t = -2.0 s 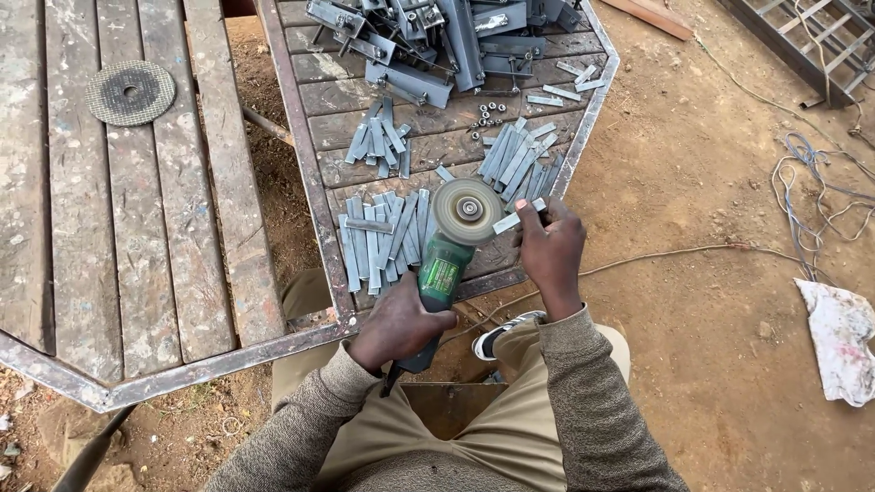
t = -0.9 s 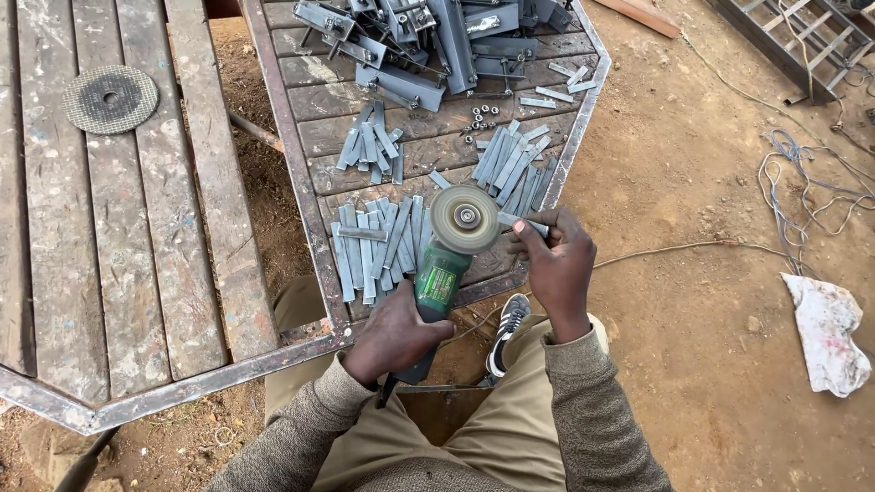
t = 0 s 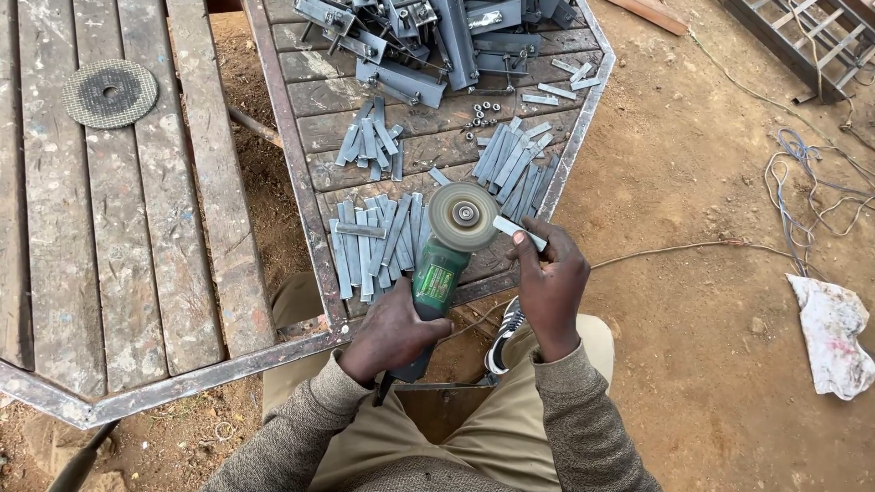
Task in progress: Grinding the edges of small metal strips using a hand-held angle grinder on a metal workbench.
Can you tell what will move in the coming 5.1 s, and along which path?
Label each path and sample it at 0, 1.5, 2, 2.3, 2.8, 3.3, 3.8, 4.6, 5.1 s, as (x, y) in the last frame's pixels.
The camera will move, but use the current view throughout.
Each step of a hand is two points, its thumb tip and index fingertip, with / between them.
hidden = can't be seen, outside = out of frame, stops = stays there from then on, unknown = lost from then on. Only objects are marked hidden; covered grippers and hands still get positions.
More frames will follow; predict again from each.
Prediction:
small metal strip: (520, 234) (510, 248) (521, 256) (526, 249) (525, 238) (540, 237) (511, 246) (503, 244) (516, 221)
right hand: (522, 231)/(522, 224) (518, 247)/(516, 246) (526, 256)/(528, 253) (529, 251)/(528, 249) (534, 242)/(532, 244) (542, 245)/(540, 239) (518, 245)/(519, 251) (508, 240)/(512, 244) (515, 217)/(513, 214)

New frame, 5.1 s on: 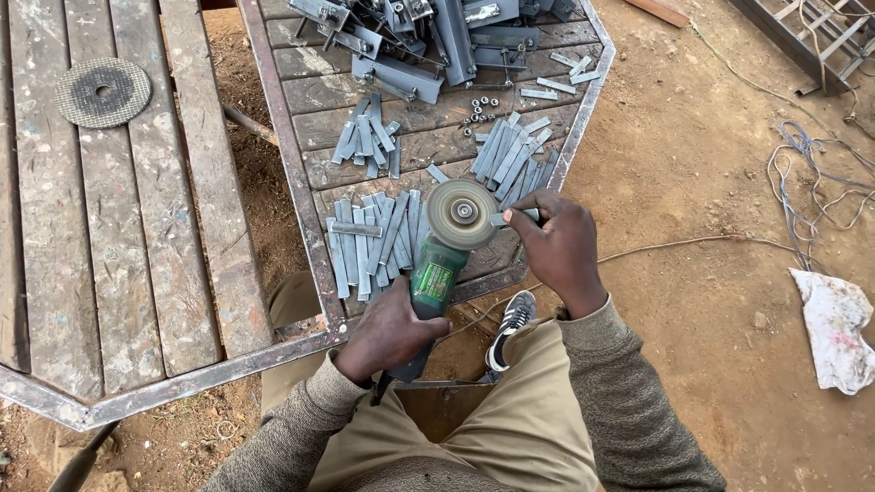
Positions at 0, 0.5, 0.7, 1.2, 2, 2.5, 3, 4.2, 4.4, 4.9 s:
small metal strip: (514, 217) (520, 215) (527, 221) (520, 226) (513, 247) (507, 241) (513, 237) (526, 243) (540, 199) (394, 142)
right hand: (512, 214)/(511, 211) (517, 214)/(514, 216) (523, 221)/(524, 219) (522, 221)/(518, 215) (515, 242)/(510, 238) (513, 238)/(509, 234) (514, 242)/(522, 227) (529, 241)/(532, 244) (542, 199)/(540, 202) (437, 107)/(438, 107)

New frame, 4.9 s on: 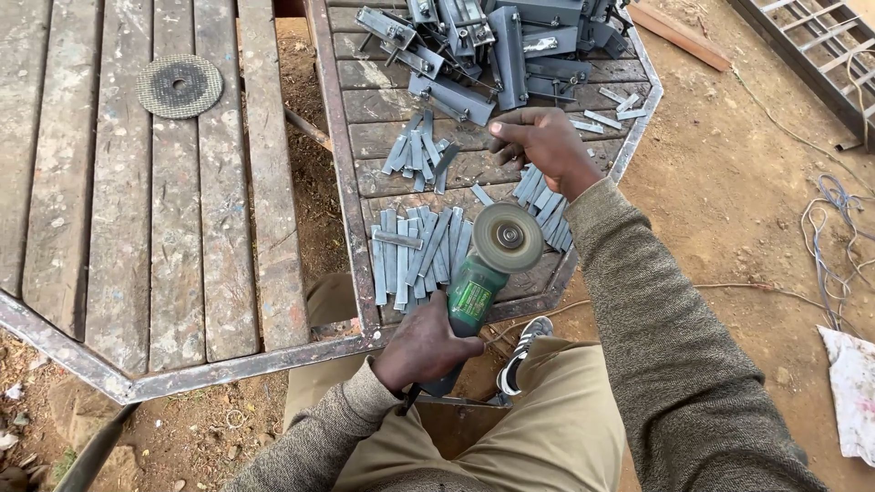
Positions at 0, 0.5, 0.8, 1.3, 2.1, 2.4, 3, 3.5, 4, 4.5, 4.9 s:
small metal strip: (483, 195) (476, 192) (500, 167) (552, 223) (547, 262) (543, 271) (556, 261) (554, 283) (563, 277) stops
right hand: (492, 129)/(492, 130) (479, 204)/(487, 196) (496, 160)/(502, 146) (554, 219)/(563, 209) (551, 266)/(558, 265) (546, 275)/(555, 274) (558, 262)/(562, 256) (551, 284)/(553, 281) (562, 273)/(562, 273) (550, 274)/(555, 277) (556, 273)/(556, 260)

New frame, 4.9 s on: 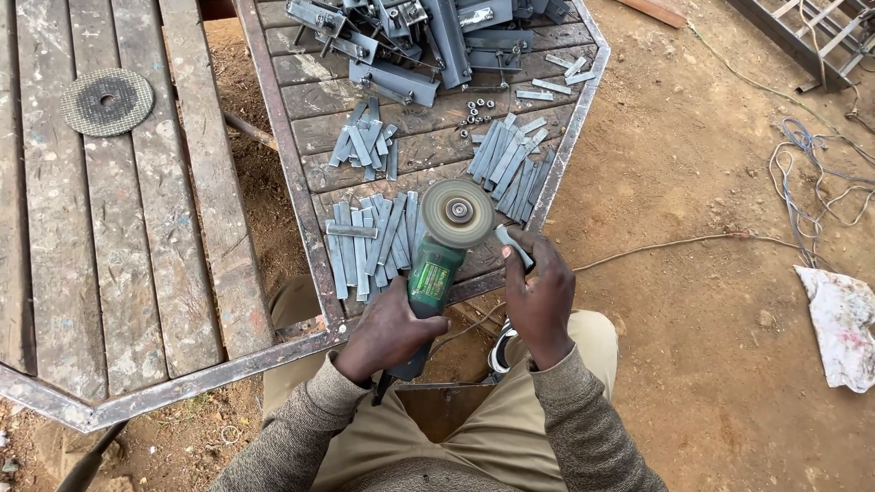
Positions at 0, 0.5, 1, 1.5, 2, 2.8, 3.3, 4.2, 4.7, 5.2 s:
small metal strip: (514, 246) (504, 240) (498, 252) (506, 255) (522, 241) (525, 223) (527, 231) (502, 241) (496, 241) (489, 243)
right hand: (509, 246)/(508, 233) (504, 243)/(503, 236) (506, 257)/(500, 253) (505, 255)/(507, 246) (525, 240)/(524, 234) (537, 234)/(534, 222) (517, 232)/(520, 228) (506, 237)/(515, 242) (498, 239)/(506, 242) (490, 241)/(498, 243)

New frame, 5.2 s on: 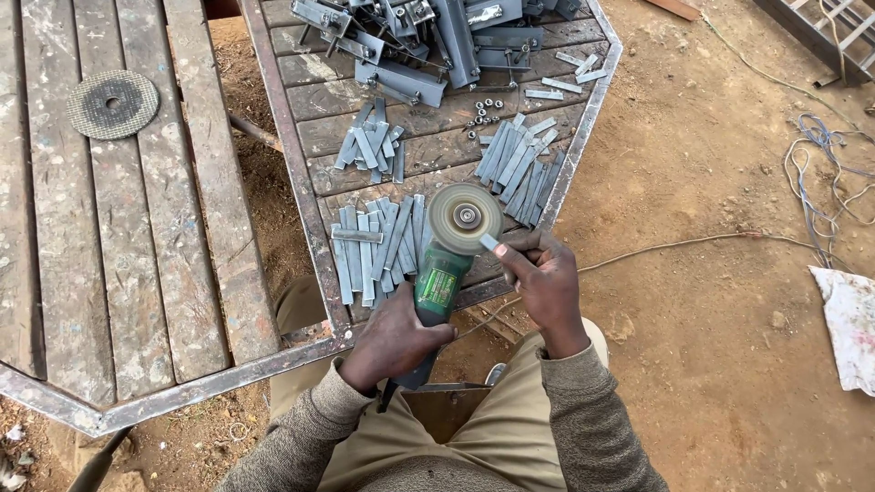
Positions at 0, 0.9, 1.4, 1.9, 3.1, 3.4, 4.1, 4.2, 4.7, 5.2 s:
small metal strip: (496, 247) (510, 253) (516, 267) (510, 253) (508, 253) (516, 244) (531, 251) (533, 243) (508, 246) (530, 213)
right hand: (497, 245)/(505, 248) (505, 256)/(508, 258) (512, 267)/(518, 268) (511, 252)/(514, 244) (513, 254)/(517, 250) (519, 252)/(523, 241) (529, 240)/(538, 238) (532, 239)/(538, 236) (511, 255)/(509, 248) (540, 215)/(542, 202)

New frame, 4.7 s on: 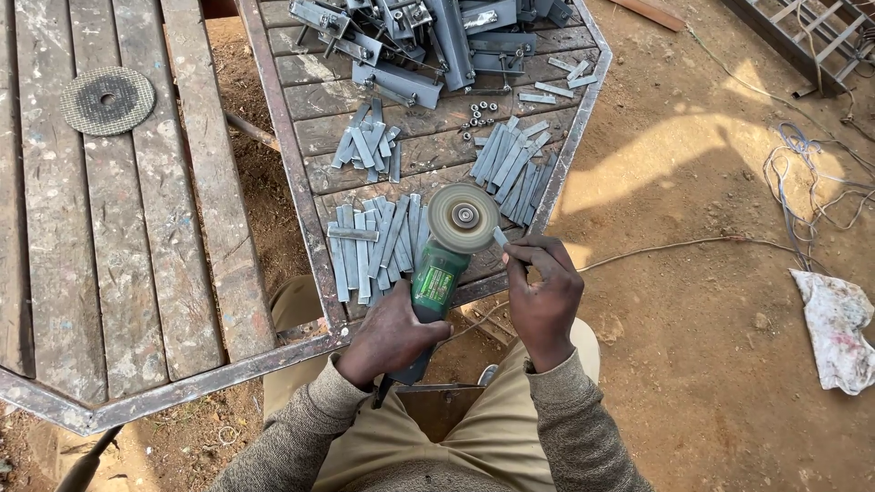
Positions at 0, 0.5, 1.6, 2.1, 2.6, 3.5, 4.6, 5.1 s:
small metal strip: (505, 243) (526, 211) (437, 188) (432, 175) (418, 83) hidden hidden hidden
short flat metal strip: (536, 97) (536, 97) (536, 97) (536, 97) (536, 97) (536, 97) (502, 149) (497, 159)
short flat metal strip: (554, 89) (554, 89) (554, 89) (554, 89) (554, 89) (553, 90) (524, 156) (544, 200)
right hand: (508, 252)/(506, 245) (536, 213)/(538, 200) (450, 184)/(448, 174) (445, 178)/(447, 169) (421, 91)/(407, 72) (555, 106)/(558, 86) (508, 157)/(511, 150) (541, 202)/(555, 200)

